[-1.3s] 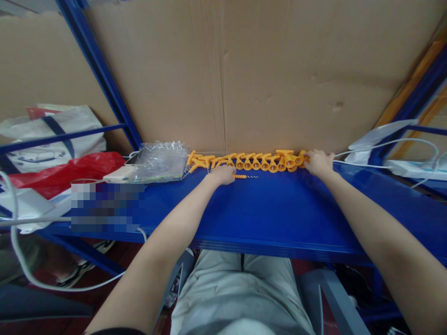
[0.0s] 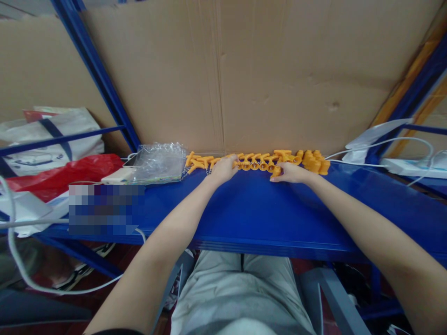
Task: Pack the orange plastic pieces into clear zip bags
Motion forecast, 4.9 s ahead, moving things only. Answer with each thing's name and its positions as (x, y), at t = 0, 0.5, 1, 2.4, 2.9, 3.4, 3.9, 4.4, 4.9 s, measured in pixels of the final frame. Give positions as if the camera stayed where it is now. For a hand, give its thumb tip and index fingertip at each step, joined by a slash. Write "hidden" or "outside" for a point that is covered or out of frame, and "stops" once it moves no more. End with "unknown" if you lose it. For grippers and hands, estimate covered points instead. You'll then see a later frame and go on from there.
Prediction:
orange T-handle corkscrew: (234, 163) (236, 164) (237, 163) (241, 164) stops
orange plastic corkscrew sleeve: (277, 171) (273, 167) (270, 164) (269, 163) (264, 161) stops
left hand: (234, 166)/(237, 161) (236, 167)/(239, 161) (238, 166)/(241, 160) (243, 167)/(245, 160) (245, 165)/(243, 160) (245, 163)/(242, 158) (246, 163)/(242, 159) (245, 161)/(242, 157) (248, 163)/(245, 159)
right hand: (271, 179)/(276, 175) (270, 173)/(271, 170) (265, 167)/(262, 162) (263, 168)/(259, 160) (266, 160)/(264, 160) (267, 160)/(270, 157) (267, 155)/(264, 162) (266, 152)/(269, 161) (267, 150)/(271, 165)

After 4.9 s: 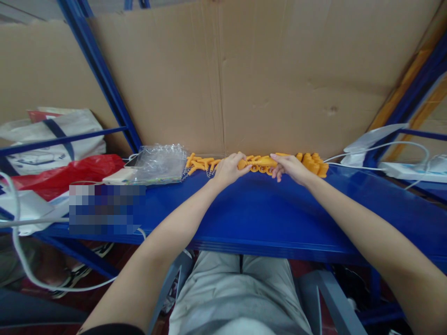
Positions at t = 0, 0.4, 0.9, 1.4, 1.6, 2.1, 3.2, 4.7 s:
orange T-handle corkscrew: (243, 164) (241, 164) (242, 164) (242, 164) (242, 164) (243, 165) (268, 156) (268, 158)
orange plastic corkscrew sleeve: (266, 161) (265, 162) (262, 162) (263, 162) (263, 162) (263, 162) (277, 163) (275, 164)
assembled orange corkscrew: (286, 155) (286, 155) (286, 155) (286, 155) (286, 155) (286, 155) hidden (295, 150)
right hand: (266, 153)/(271, 167) (265, 164)/(268, 162) (265, 159)/(265, 164) (265, 158)/(268, 164) (265, 158)/(267, 164) (264, 155)/(270, 164) (283, 160)/(281, 153) (297, 157)/(294, 151)

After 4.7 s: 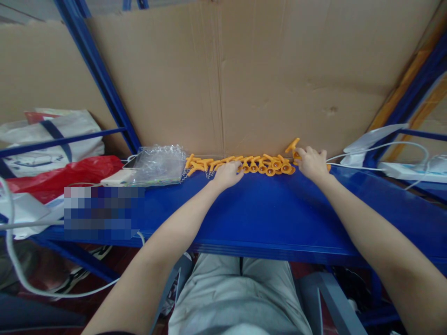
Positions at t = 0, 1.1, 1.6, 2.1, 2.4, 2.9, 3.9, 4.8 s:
assembled orange corkscrew: (295, 151) (286, 168) (285, 164) stops
orange T-handle corkscrew: hidden (216, 163) (216, 163) (217, 164) (218, 164) (218, 165) (222, 180) (230, 183)
left hand: (241, 170)/(241, 169) (213, 169)/(215, 166) (213, 168)/(211, 167) (218, 170)/(221, 169) (214, 169)/(218, 169) (212, 160)/(215, 158) (223, 166)/(220, 170) (236, 178)/(234, 174)
right hand: (297, 157)/(294, 152) (284, 171)/(284, 158) (288, 167)/(287, 165) (287, 167)/(287, 165) (289, 167)/(289, 165) (289, 167)/(289, 165) (292, 168)/(291, 167) (309, 166)/(308, 165)

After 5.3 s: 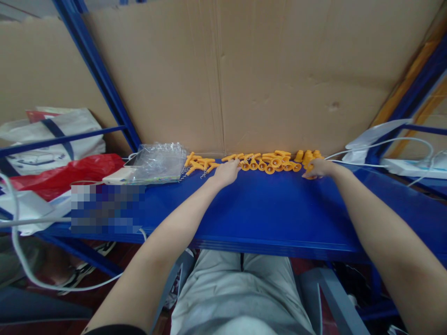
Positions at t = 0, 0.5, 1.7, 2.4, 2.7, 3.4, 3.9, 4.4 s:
orange plastic corkscrew sleeve: (309, 174) hidden (275, 163) (266, 160) (265, 162) stops
left hand: (238, 168)/(238, 166) (242, 167)/(242, 166) stops

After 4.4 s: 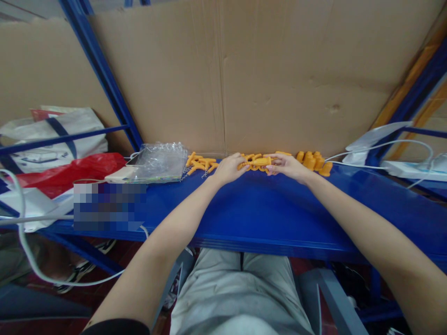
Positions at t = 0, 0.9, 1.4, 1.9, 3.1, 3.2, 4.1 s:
orange T-handle corkscrew: (244, 165) (276, 140) (286, 153) (288, 153) (293, 155) stops
orange plastic corkscrew sleeve: (263, 162) (290, 146) (294, 161) stops
orange T-handle corkscrew: (213, 166) (213, 166) (213, 166) (213, 166) (215, 164) (216, 165) (227, 146)
left hand: (247, 165)/(246, 166) (243, 164)/(246, 158) (242, 166)/(246, 161) (241, 166)/(246, 162) (212, 167)/(211, 163) (213, 167)/(211, 163) (227, 153)/(224, 145)
right hand: (264, 167)/(262, 158) (288, 152)/(289, 142) (295, 163)/(291, 157) (292, 170)/(290, 153) (306, 170)/(303, 165) stops

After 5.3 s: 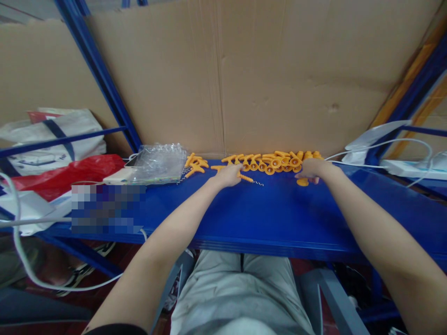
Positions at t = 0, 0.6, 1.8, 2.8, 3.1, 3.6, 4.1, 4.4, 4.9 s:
orange T-handle corkscrew: (236, 174) (238, 167) (236, 165) stops
orange plastic corkscrew sleeve: (302, 181) (272, 169) (269, 167) (263, 159) stops
left hand: (238, 178)/(243, 171) (242, 170)/(242, 166) (238, 168)/(238, 164) (240, 167)/(239, 162) (241, 168)/(240, 162) (248, 165)/(240, 160) (246, 165)/(239, 160) stops
right hand: (293, 177)/(299, 178) (272, 172)/(268, 167) (271, 166)/(264, 158) (265, 162)/(262, 153) (264, 155)/(265, 160) (267, 166)/(265, 155) (263, 161)/(268, 164) (262, 165)/(264, 161) (262, 168)/(265, 158)

